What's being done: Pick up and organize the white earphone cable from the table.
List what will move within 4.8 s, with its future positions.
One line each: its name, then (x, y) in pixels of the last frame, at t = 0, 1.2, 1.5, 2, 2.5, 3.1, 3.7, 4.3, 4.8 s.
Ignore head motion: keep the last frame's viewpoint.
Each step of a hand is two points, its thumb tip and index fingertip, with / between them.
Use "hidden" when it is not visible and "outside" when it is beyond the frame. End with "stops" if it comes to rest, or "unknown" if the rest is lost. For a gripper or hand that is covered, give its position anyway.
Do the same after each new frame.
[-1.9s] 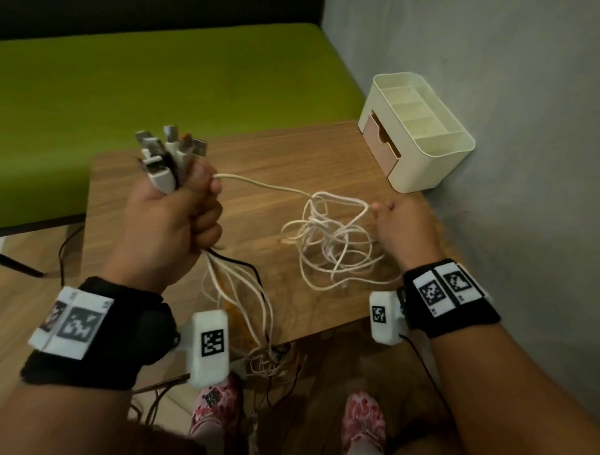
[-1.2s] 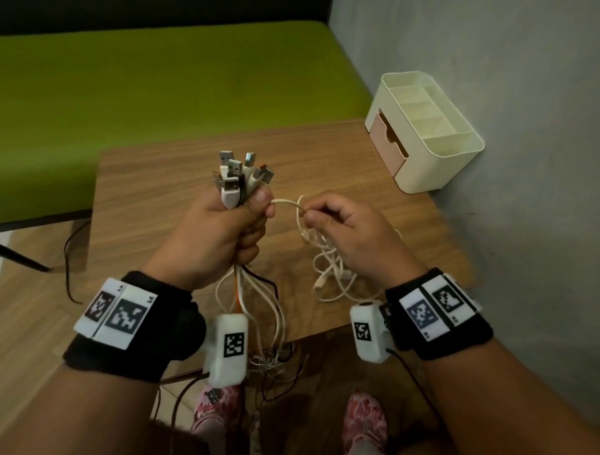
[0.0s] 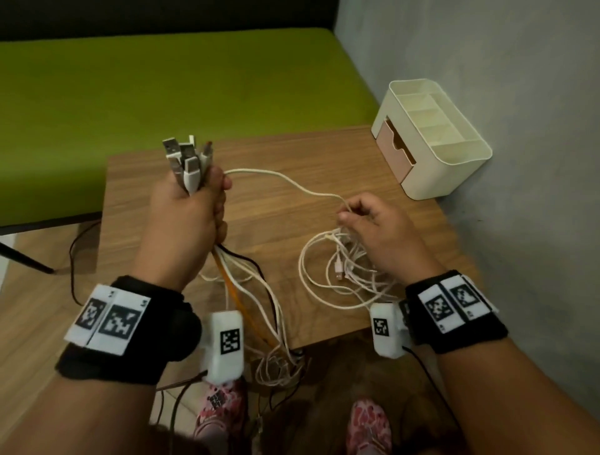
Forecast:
bundle of USB cables: (189, 167) (261, 184) (239, 180) (213, 177) (253, 190) (211, 178) (211, 175) (213, 173) (187, 166)
tangled white cable: (345, 263) (328, 256) (322, 238) (330, 252) (333, 271) (343, 290) (354, 295) stops
left hand: (215, 167)/(226, 188) (287, 192)/(299, 214) (264, 190)/(271, 209) (240, 183)/(247, 205) (278, 200)/(294, 210) (232, 170)/(247, 193) (237, 169)/(247, 194) (240, 172)/(248, 199) (220, 156)/(234, 194)
right hand: (341, 212)/(338, 217) (322, 206)/(321, 213) (349, 199)/(345, 192) (361, 219)/(362, 211) (328, 204)/(322, 199) (360, 261)/(350, 256) (341, 296)/(333, 301) (401, 192)/(409, 171) (296, 273)/(280, 257)

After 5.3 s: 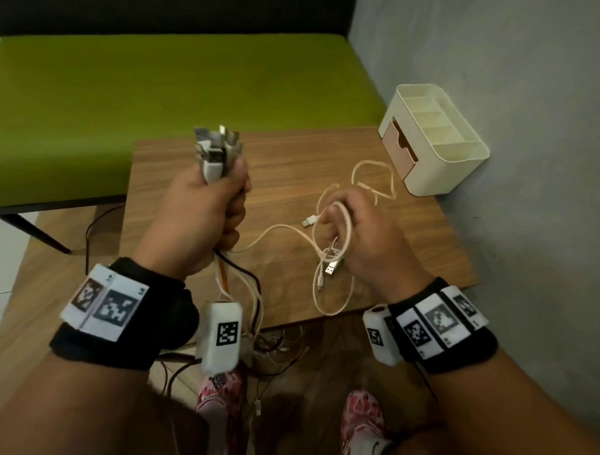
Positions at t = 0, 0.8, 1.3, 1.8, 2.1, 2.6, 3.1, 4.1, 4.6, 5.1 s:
bundle of USB cables: (217, 158) (170, 152) (228, 159) (273, 170) (294, 190) (333, 212) (305, 197) (295, 190) stops
tangled white cable: (330, 255) (330, 255) (330, 255) (330, 255) (330, 255) (330, 255) (347, 237) (336, 228) (341, 229) (347, 241)
left hand: (242, 161)/(240, 187) (192, 151)/(199, 177) (247, 161)/(253, 185) (299, 166)/(306, 195) (317, 191)/(315, 219) (355, 241)/(353, 243) (316, 202)/(308, 226) (308, 195)/(295, 219) stops
right hand: (328, 207)/(321, 209) (425, 172)/(428, 174) (370, 303)/(363, 277) (319, 289)/(310, 281) (341, 245)/(335, 243) (340, 206)/(331, 184) (344, 244)/(339, 221) (337, 229)/(345, 216) (366, 210)/(363, 175) (353, 221)/(354, 219)

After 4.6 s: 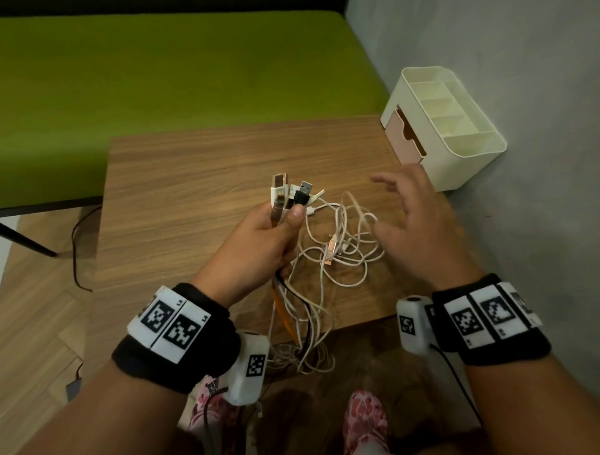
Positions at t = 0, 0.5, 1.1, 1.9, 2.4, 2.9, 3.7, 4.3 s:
bundle of USB cables: (289, 197) (291, 199) (291, 197) (298, 190) (305, 188) (295, 179) (304, 179) (302, 181)
tangled white cable: (343, 242) (349, 250) (348, 260) (359, 257) (371, 257) (368, 259) (363, 268) (362, 267)
left hand: (301, 206)/(291, 231) (303, 207)/(293, 230) (305, 205)/(293, 232) (313, 200)/(307, 226) (321, 198)/(312, 226) (312, 190)/(310, 205) (313, 186)/(326, 200) (309, 177)/(328, 202)
right hand: (370, 218)/(367, 177) (355, 226)/(356, 224) (358, 242)/(360, 236) (367, 222)/(373, 228) (379, 213)/(392, 214) (361, 202)/(380, 206) (331, 239)/(339, 244) (333, 234)/(336, 221)

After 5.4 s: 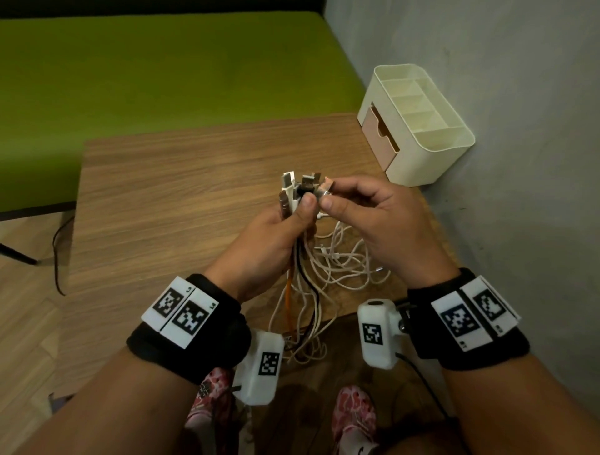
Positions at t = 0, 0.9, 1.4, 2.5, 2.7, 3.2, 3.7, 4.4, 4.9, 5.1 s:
bundle of USB cables: (300, 192) (310, 203) (256, 173) (221, 166) (243, 193) (283, 206) (252, 201) (221, 163) (278, 202) (260, 187)
tangled white cable: (343, 259) (343, 259) (320, 258) (320, 246) (328, 246) (312, 254) (319, 230) (307, 242) (304, 253) (304, 252)
left hand: (314, 195)/(333, 212) (299, 189)/(342, 213) (246, 158)/(278, 183) (253, 186)/(247, 199) (263, 212)/(254, 225) (301, 222)/(295, 236) (266, 221)/(260, 231) (255, 175)/(250, 187) (298, 217)/(285, 235) (286, 199)/(277, 217)
right hand: (322, 200)/(320, 184) (328, 199)/(316, 171) (300, 250)/(307, 246) (328, 202)/(325, 214) (328, 196)/(323, 207) (302, 219)/(301, 223) (338, 180)/(330, 178) (313, 198)/(319, 208) (306, 206)/(299, 206) (304, 202)/(307, 213)

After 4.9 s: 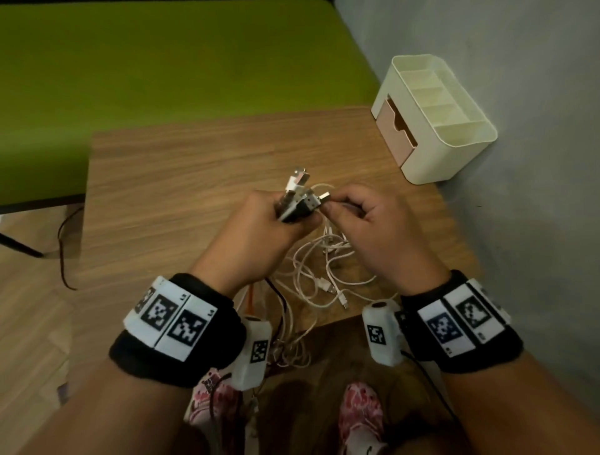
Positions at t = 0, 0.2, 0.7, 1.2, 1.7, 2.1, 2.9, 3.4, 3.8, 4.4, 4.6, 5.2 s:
bundle of USB cables: (299, 200) (281, 184) (247, 181) (296, 196) (253, 170) (305, 197) (289, 198) (235, 172) (302, 200) (244, 169) (243, 170) (208, 160)
tangled white cable: (328, 253) (329, 253) (337, 241) (325, 255) (331, 243) (328, 254) (326, 238) (305, 219) (322, 246) (340, 214) (340, 215) (327, 231)
left hand: (319, 216)/(306, 234) (309, 197)/(298, 215) (264, 194)/(256, 208) (313, 210)/(306, 223) (276, 181)/(274, 202) (316, 210)/(303, 228) (302, 210)/(287, 228) (257, 181)/(258, 199) (293, 214)/(305, 221) (251, 179)/(264, 190) (254, 179)/(254, 192) (236, 174)/(236, 179)
right hand: (327, 204)/(319, 203) (326, 199)/(328, 211) (340, 189)/(334, 197) (320, 205)/(315, 204) (336, 190)/(331, 206) (322, 200)/(314, 208) (323, 199)/(312, 191) (334, 208)/(330, 208) (326, 210)/(314, 210) (356, 201)/(358, 196) (345, 222)/(347, 194) (344, 196)/(333, 196)

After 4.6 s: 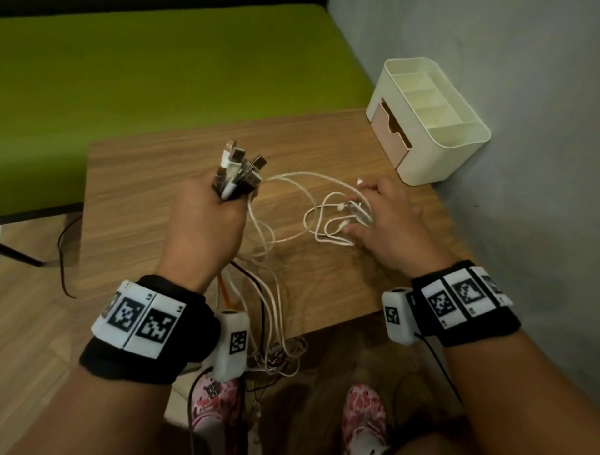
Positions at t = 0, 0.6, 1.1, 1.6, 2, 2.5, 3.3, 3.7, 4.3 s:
bundle of USB cables: (238, 175) (204, 167) (261, 187) (192, 171) (228, 185) (262, 233) (204, 392) (179, 446) (227, 414)
tangled white cable: (336, 218) (323, 235) (309, 244) (317, 228) (337, 243) stops
left hand: (249, 185)/(249, 197) (231, 179)/(231, 185) (292, 199)/(279, 215) (231, 183)/(230, 197) (263, 195)/(264, 215) (339, 247)/(347, 304) outside outside unknown
right hand: (341, 224)/(343, 197) (339, 199)/(328, 199) (320, 201)/(323, 205) (340, 221)/(328, 199) (309, 220)/(305, 213) (400, 359)/(388, 350) outside outside outside

